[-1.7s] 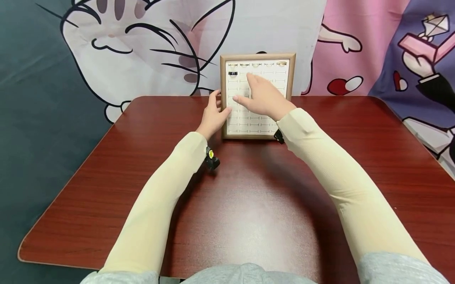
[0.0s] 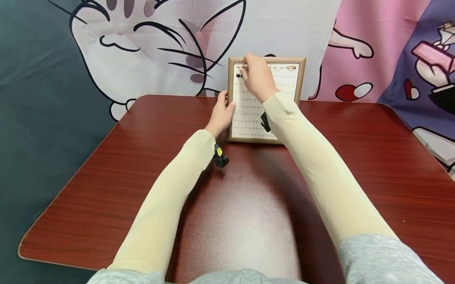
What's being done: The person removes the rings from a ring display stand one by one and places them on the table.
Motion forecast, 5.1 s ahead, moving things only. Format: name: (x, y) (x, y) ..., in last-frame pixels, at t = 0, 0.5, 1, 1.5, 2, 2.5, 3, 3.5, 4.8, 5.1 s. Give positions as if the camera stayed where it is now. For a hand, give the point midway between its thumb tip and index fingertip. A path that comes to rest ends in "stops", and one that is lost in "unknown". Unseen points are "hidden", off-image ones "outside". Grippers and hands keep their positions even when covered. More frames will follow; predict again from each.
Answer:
gold ring: (240, 67) (240, 67) (239, 67) (239, 67) (239, 67) (239, 67) (240, 67) (241, 67) (254, 72) (263, 77)
right hand: (242, 64) (243, 65) (243, 65) (244, 67) (244, 70) (244, 69) (245, 68) (247, 69) (259, 72) (266, 76)

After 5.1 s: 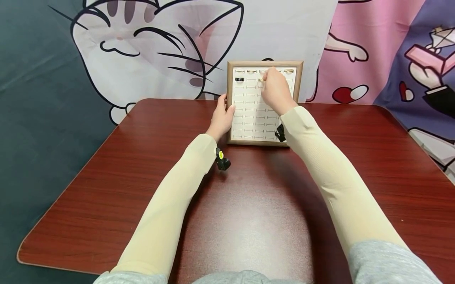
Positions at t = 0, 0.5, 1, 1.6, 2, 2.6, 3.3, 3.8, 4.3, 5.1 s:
gold ring: (261, 80) (272, 87) (287, 96) (300, 107) (306, 120) (309, 138) (310, 147) (311, 152) stops
right hand: (264, 79) (277, 87) (290, 94) (307, 108) (311, 120) (313, 138) (313, 148) (316, 152) unknown

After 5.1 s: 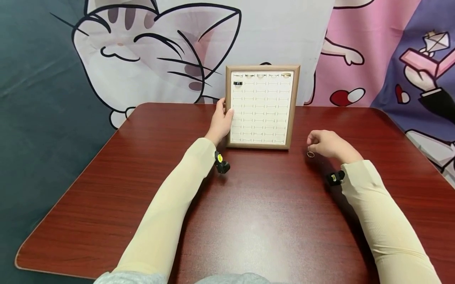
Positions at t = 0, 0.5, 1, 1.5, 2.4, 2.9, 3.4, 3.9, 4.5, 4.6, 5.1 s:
right hand: (310, 147) (306, 134) (296, 117) (285, 106) (265, 92) (257, 82) (253, 78) stops

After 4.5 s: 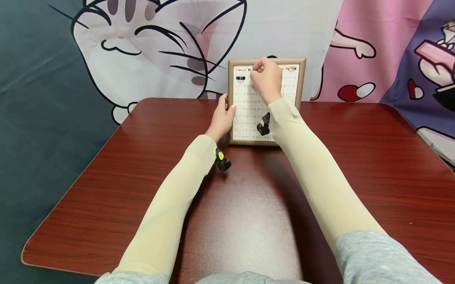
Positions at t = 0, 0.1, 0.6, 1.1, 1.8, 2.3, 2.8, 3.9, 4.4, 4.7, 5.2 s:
thin metallic ring: (252, 69) (252, 70) (253, 70) (252, 70) (253, 70) (258, 77) (278, 84) (320, 109) (330, 123) (333, 129) (336, 141)
right hand: (255, 70) (255, 71) (256, 71) (256, 70) (256, 70) (260, 74) (283, 81) (324, 106) (334, 122) (336, 127) (339, 139)

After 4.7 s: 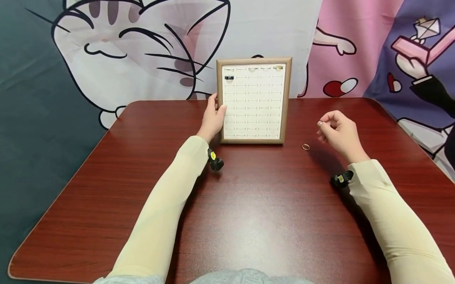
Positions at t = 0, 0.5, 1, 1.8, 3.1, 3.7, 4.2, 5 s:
thin metallic ring: (318, 125) (322, 136) (321, 144) (320, 149) stops
right hand: (321, 123) (324, 134) (323, 142) (322, 148) (319, 147) (318, 147) (315, 139) (294, 107)

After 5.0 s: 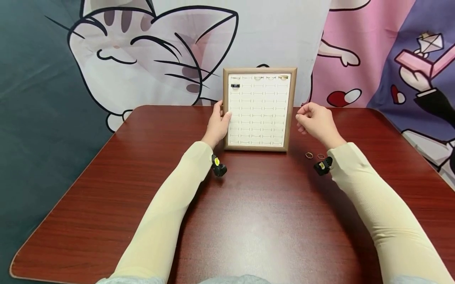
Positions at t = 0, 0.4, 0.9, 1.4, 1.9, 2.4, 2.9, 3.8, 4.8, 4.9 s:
right hand: (298, 115) (284, 104) (271, 92) (262, 80) (259, 77) stops

